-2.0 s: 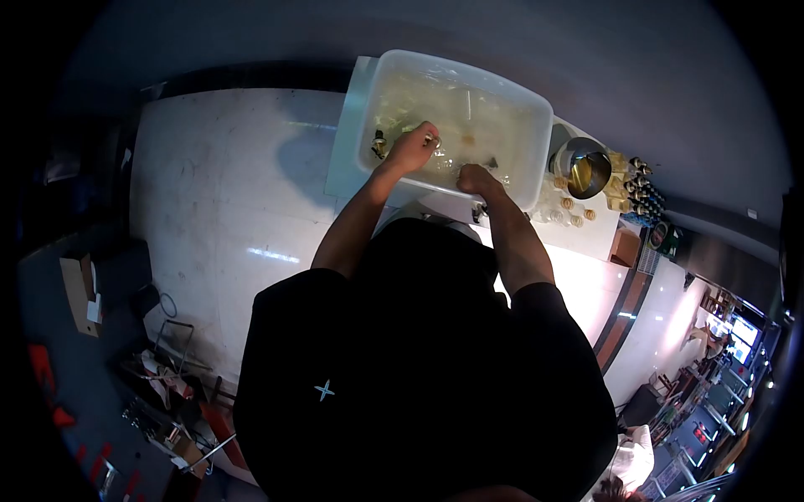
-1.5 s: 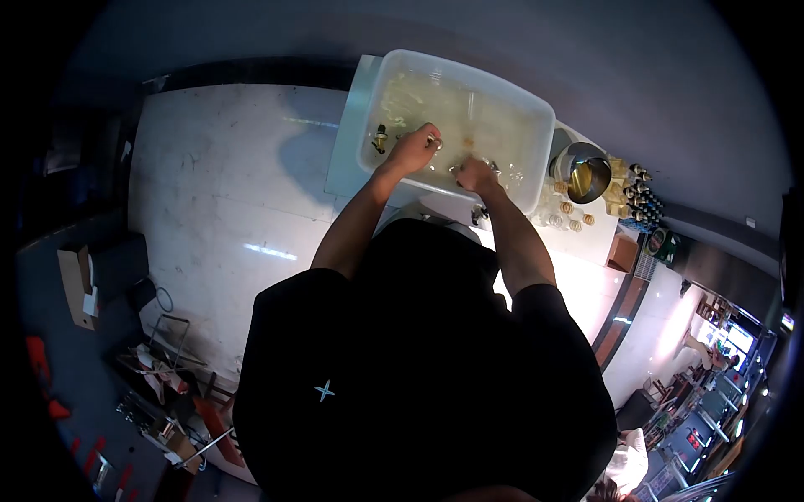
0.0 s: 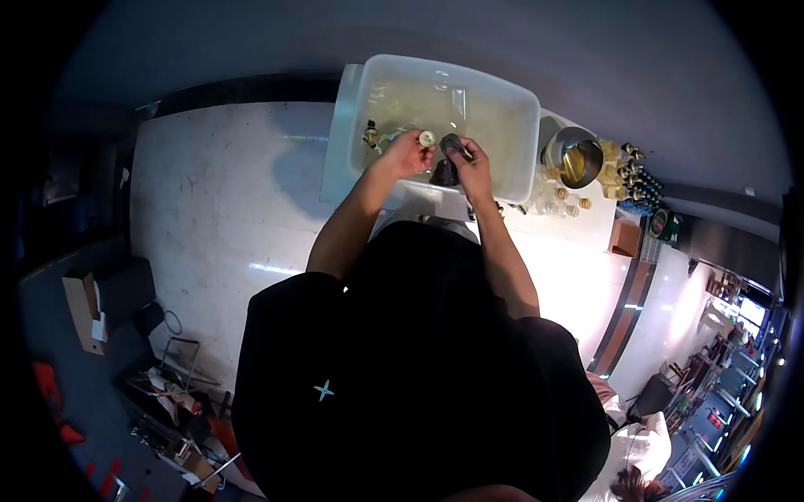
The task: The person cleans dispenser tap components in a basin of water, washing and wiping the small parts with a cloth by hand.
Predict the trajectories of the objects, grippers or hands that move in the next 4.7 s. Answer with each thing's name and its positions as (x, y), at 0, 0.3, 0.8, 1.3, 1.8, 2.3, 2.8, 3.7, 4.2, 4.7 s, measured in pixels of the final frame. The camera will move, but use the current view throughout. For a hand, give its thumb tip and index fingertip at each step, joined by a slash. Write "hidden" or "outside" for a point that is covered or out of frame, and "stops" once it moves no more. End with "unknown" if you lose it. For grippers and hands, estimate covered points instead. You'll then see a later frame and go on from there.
small gold and black dispenser tap with round cream end: (426, 139) (427, 145) (445, 139) (442, 147) (442, 149) (443, 150) (445, 145) (435, 146) stops
left hand: (424, 133)/(430, 140) (427, 139)/(427, 147) (430, 139)/(433, 132) (437, 154)/(445, 137) (441, 144)/(445, 145) (442, 148)/(446, 146) (443, 145)/(448, 131) (431, 131)/(441, 135) (437, 141)/(442, 137) (437, 141)/(443, 136)
right hand: (450, 149)/(452, 142) (442, 153)/(447, 145) (451, 152)/(457, 142) (441, 154)/(456, 144) (438, 157)/(451, 142) (439, 158)/(452, 155) (447, 156)/(455, 153) (456, 163)/(455, 142) (440, 161)/(446, 145) (435, 156)/(447, 145)

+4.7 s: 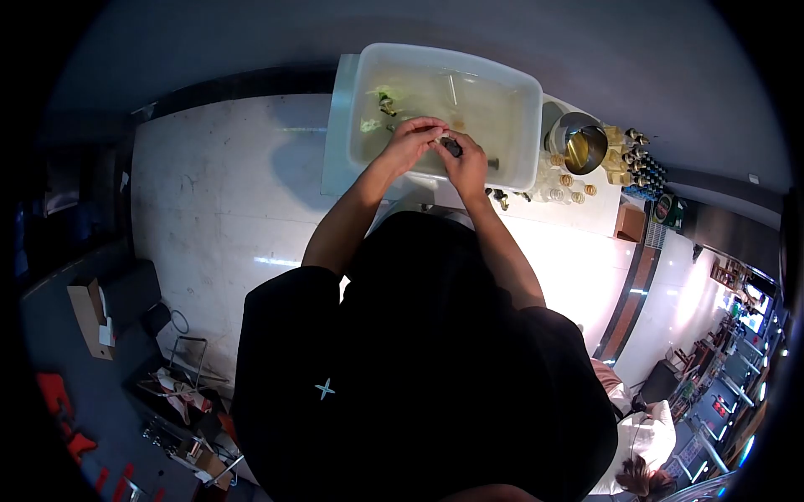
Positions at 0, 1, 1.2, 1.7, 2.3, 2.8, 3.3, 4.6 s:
right hand: (436, 145)/(448, 134) (445, 146)/(453, 142) (446, 146)/(452, 139) (452, 143)/(456, 138) (452, 144)/(453, 127) (456, 148)/(460, 130) (446, 151)/(452, 136) (441, 137)/(446, 128)

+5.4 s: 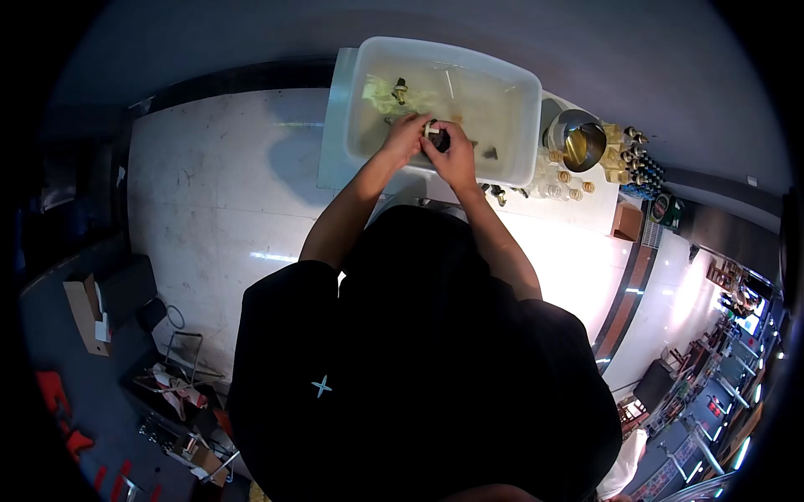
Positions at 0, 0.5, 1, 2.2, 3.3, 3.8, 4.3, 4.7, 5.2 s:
left hand: (428, 113)/(423, 125) (430, 114)/(426, 133) (428, 119)/(426, 139) (424, 121)/(423, 134) (432, 119)/(426, 135) (437, 120)/(434, 137) (426, 114)/(427, 142) stops
right hand: (426, 140)/(436, 128) (430, 139)/(440, 128) (434, 145)/(438, 133) (431, 138)/(448, 121) (430, 136)/(447, 128) (438, 138)/(453, 127) (428, 147)/(436, 131) (428, 145)/(439, 131) (427, 146)/(436, 137)

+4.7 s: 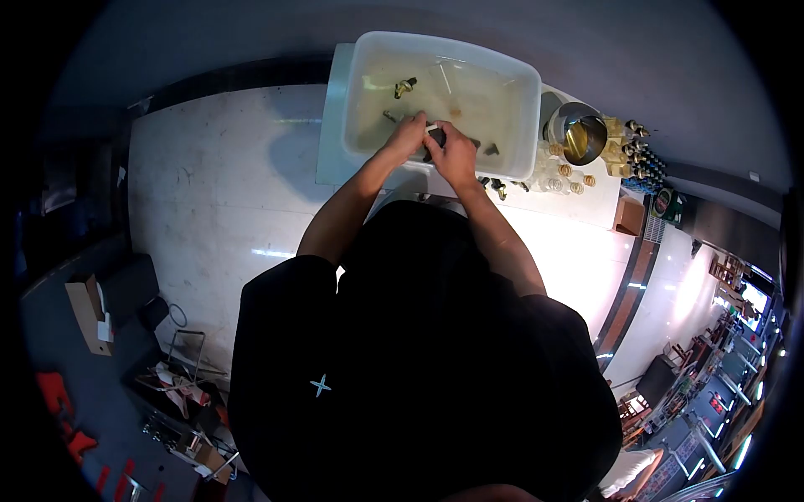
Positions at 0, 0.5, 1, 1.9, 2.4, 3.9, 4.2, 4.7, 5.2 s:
left hand: (421, 114)/(424, 137) (422, 118)/(424, 131) (430, 109)/(430, 133) (419, 100)/(433, 119) (420, 104)/(433, 115) (429, 114)/(436, 120) (429, 115)/(429, 130) (428, 112)/(432, 121) (422, 110)/(429, 112)
right hand: (426, 138)/(438, 125) (425, 139)/(435, 131) (430, 139)/(436, 131) (439, 135)/(445, 123) (441, 131)/(444, 121) (437, 127)/(441, 128) (434, 129)/(439, 126) (441, 131)/(440, 116) (443, 124)/(447, 115)

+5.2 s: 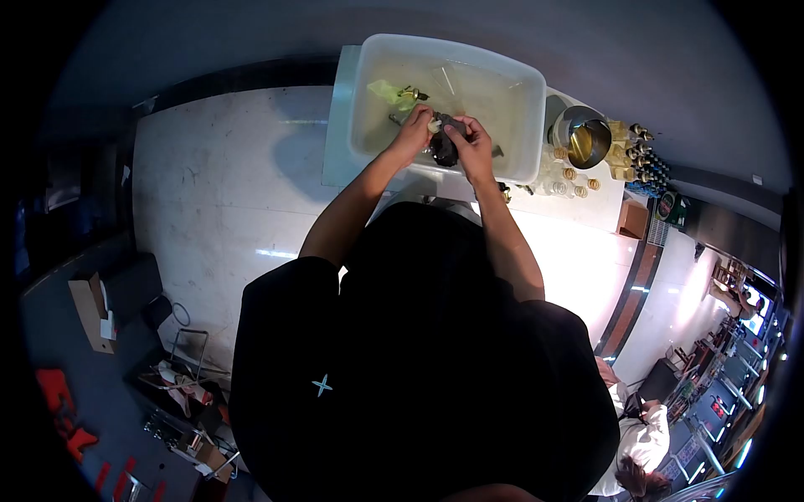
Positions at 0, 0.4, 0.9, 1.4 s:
right hand: (449, 127)/(453, 119) (431, 141)/(445, 121) stops

